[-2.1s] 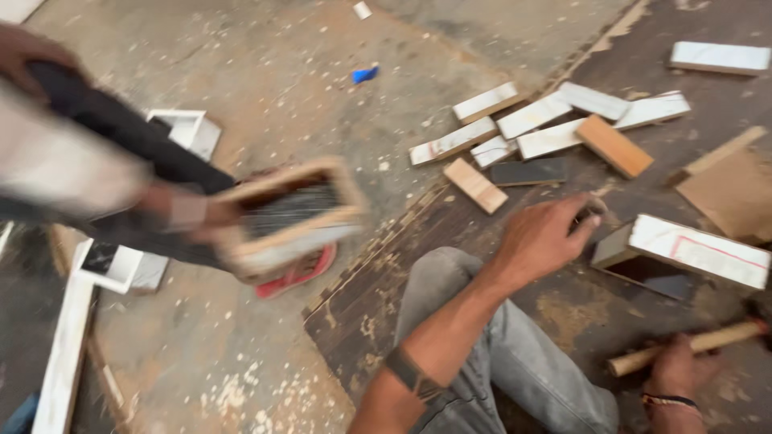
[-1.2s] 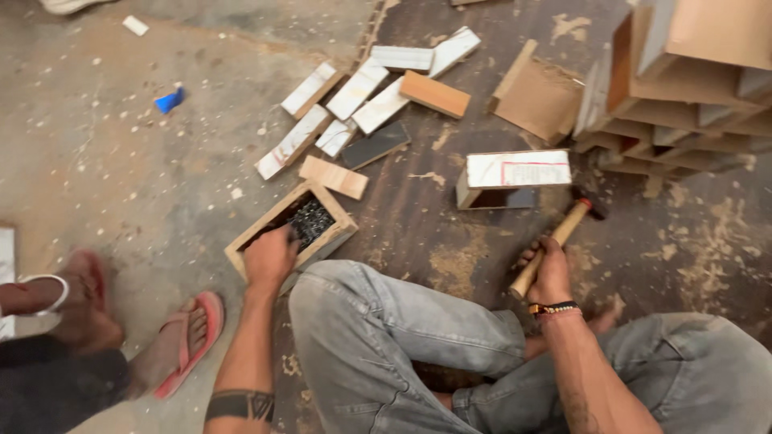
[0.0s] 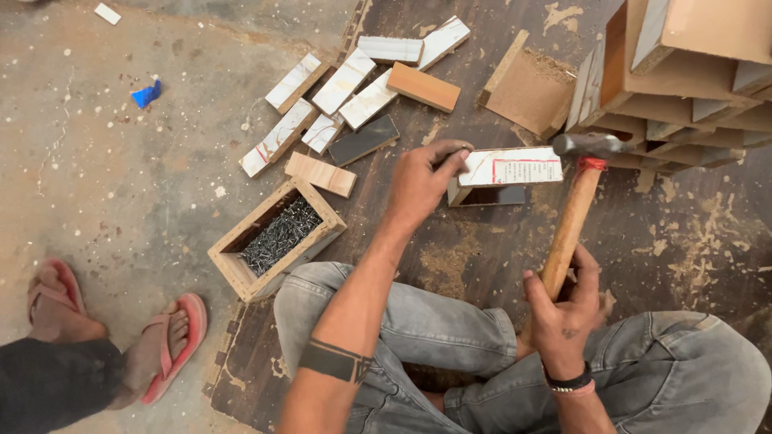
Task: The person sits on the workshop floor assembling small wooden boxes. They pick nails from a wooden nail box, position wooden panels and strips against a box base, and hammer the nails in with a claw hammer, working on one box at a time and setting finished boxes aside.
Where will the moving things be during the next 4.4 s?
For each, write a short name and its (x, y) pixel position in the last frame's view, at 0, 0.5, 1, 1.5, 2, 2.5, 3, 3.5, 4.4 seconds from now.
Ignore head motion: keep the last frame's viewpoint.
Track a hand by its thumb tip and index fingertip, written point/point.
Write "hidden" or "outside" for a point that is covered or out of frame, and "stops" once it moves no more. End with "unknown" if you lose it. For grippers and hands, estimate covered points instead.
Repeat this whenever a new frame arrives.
wooden-handled hammer with red band: (574, 215) (540, 212) (500, 217) (517, 206) (598, 288) (516, 269) (535, 272) (540, 279) (655, 317)
small wooden box with marble-pattern and woodgrain sides: (504, 174) (504, 174) (504, 174) (504, 174) (510, 189) (526, 193) (543, 201) (549, 206) (561, 207)
left hand: (464, 157)/(470, 148) (462, 176)/(461, 170) (464, 184)/(464, 175) (461, 183)/(460, 173) (476, 210)/(462, 160) (486, 217)/(472, 170) (502, 221)/(489, 174) (512, 227)/(499, 180) (527, 231)/(512, 183)
right hand: (529, 272)/(566, 243) (520, 283)/(554, 236) (514, 288)/(535, 234) (527, 282)/(549, 229) (564, 334)/(592, 303) (519, 302)/(519, 268) (540, 304)/(537, 272) (546, 314)/(543, 278) (629, 336)/(641, 320)

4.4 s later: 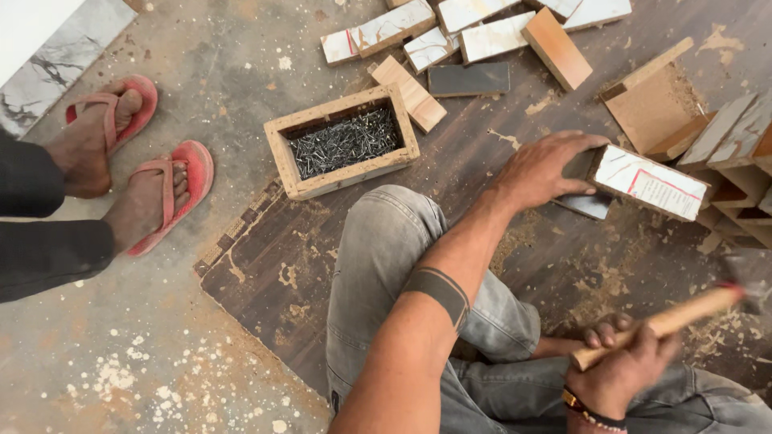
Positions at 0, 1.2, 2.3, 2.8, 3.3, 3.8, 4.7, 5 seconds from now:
wooden-handled hammer with red band: (682, 316) (672, 261) outside (659, 225) (702, 214) (748, 232) (659, 245) (658, 234)
small wooden box with marble-pattern and woodgrain sides: (639, 184) (632, 186) (638, 190) (640, 189) (643, 181) (652, 187) (653, 210) (653, 210)
left hand: (593, 195)/(606, 141) (590, 200)/(607, 147) (587, 202)/(602, 154) (587, 197)/(601, 151) (589, 195)/(601, 151) (598, 197)/(609, 150) (450, 128)/(451, 122) (379, 146)/(380, 141)
right hand: (649, 324)/(662, 315) (633, 323)/(681, 287) (717, 317)/outside (644, 303)/(691, 265) (668, 300)/(721, 267) (685, 302)/(767, 275) (626, 311)/(672, 276) (627, 286)/(675, 259)

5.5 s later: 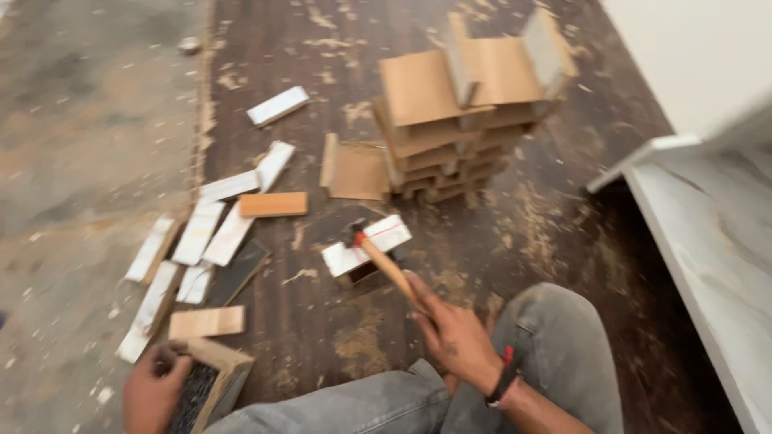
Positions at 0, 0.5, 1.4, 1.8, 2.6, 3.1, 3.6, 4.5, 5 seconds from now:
wooden-handled hammer with red band: (384, 263) (396, 266) (391, 263) (380, 273) (377, 273) (402, 268) (423, 256) (368, 273) (395, 242)
small wooden box with marble-pattern and woodgrain sides: (367, 250) (367, 250) (367, 250) (367, 250) (367, 250) (364, 234) (368, 236) (376, 228) (372, 225)
left hand: (191, 348)/(181, 359) (337, 257)/(332, 252) (333, 267)/(331, 257) (331, 264)/(317, 247) (333, 263)/(314, 244) (346, 262)/(321, 227) (347, 266)/(321, 231) (348, 265)/(324, 228) (341, 264)/(319, 229)
right hand: (420, 319)/(419, 277) (419, 311)/(417, 266) (411, 308)/(412, 265) (408, 320)/(404, 275) (413, 325)/(402, 278) (427, 316)/(424, 272) (414, 328)/(421, 279) (409, 323)/(398, 287) (425, 313)/(424, 274)

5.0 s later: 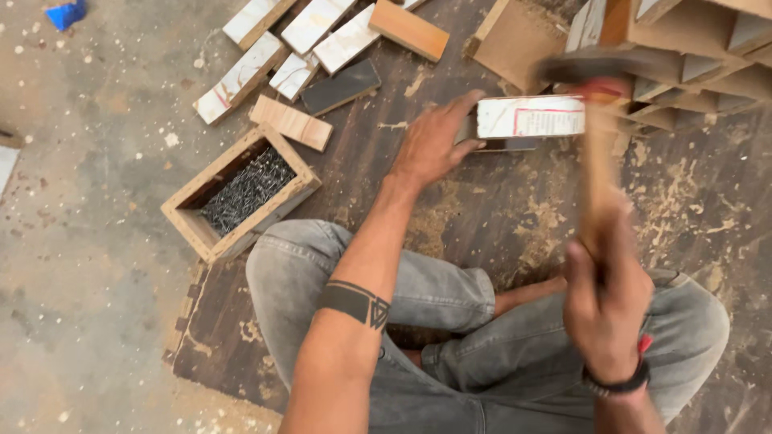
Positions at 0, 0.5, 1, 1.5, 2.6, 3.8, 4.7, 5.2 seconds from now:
wooden-handled hammer with red band: (600, 157) (587, 168) (647, 166) (596, 173) (570, 187) (543, 201) (548, 208) (586, 200)
small wooden box with marble-pattern and woodgrain sides: (526, 122) (525, 113) (506, 113) (492, 130) (409, 125) (409, 125) (537, 125) (551, 115)
left hand: (475, 147)/(476, 94) (489, 137)/(486, 80) (477, 141)/(503, 88) (476, 190)/(495, 195) (274, 201)/(269, 178) (378, 109)/(361, 104) (497, 176)/(520, 132) (403, 175)/(401, 178)
right hand: (574, 248)/(621, 210) (574, 233)/(611, 188) (599, 232)/(647, 195) (573, 237)/(604, 196) (559, 243)/(575, 203) (534, 224)/(540, 212) (536, 228)/(542, 215) (564, 232)/(577, 214)

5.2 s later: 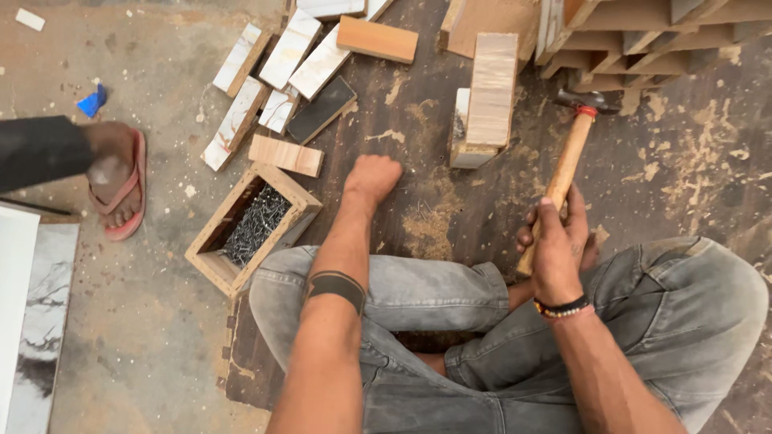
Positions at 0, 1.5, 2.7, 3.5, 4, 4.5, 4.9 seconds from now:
wooden-handled hammer with red band: (567, 165) (552, 187) (551, 185) (553, 194) (540, 198) (544, 202) (544, 204)
small wooden box with marble-pattern and woodgrain sides: (486, 99) (486, 99) (486, 99) (470, 88) (474, 90) stops
left hand: (387, 174)/(388, 177) (494, 143)/(492, 130) (491, 136)/(487, 122) (468, 148)/(470, 106) (472, 147)/(476, 114) (480, 149)/(475, 120) (483, 154)/(482, 106)
right hand: (547, 204)/(563, 182) (534, 249)/(559, 212) (559, 265)/(580, 224) (546, 249)/(563, 210) (538, 249)/(549, 209) (551, 248)/(550, 210) (549, 250)/(550, 212)

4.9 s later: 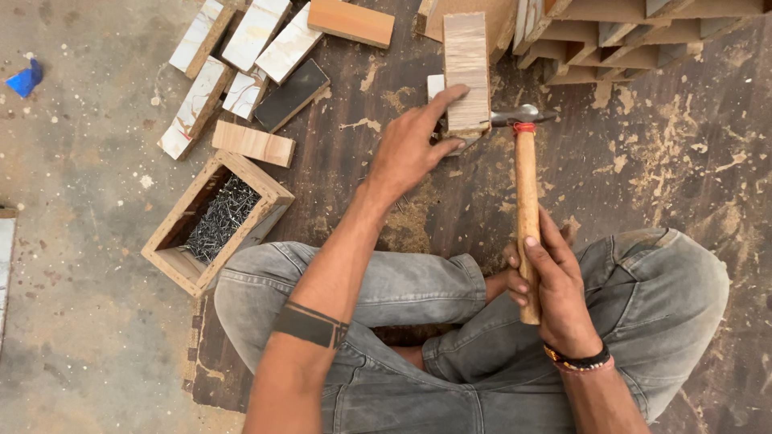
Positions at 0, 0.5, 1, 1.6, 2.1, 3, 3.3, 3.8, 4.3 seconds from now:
wooden-handled hammer with red band: (526, 195) (526, 197) (535, 193) (553, 195) (508, 196) (539, 186) (519, 188) (519, 186) (496, 243)
left hand: (465, 144)/(464, 95) (463, 142)/(464, 113) (469, 136)/(454, 107) (463, 139)/(472, 98) (463, 132)/(467, 74) (459, 132)/(473, 85) (463, 134)/(468, 91) (462, 132)/(465, 101) (461, 135)/(466, 103)
right hand: (531, 242)/(531, 204) (529, 246)/(530, 208) (541, 240)/(541, 202) (544, 244)/(551, 208) (503, 249)/(512, 213) (527, 233)/(541, 199) (515, 231)/(519, 198) (515, 238)/(522, 201) (566, 268)/(554, 232)

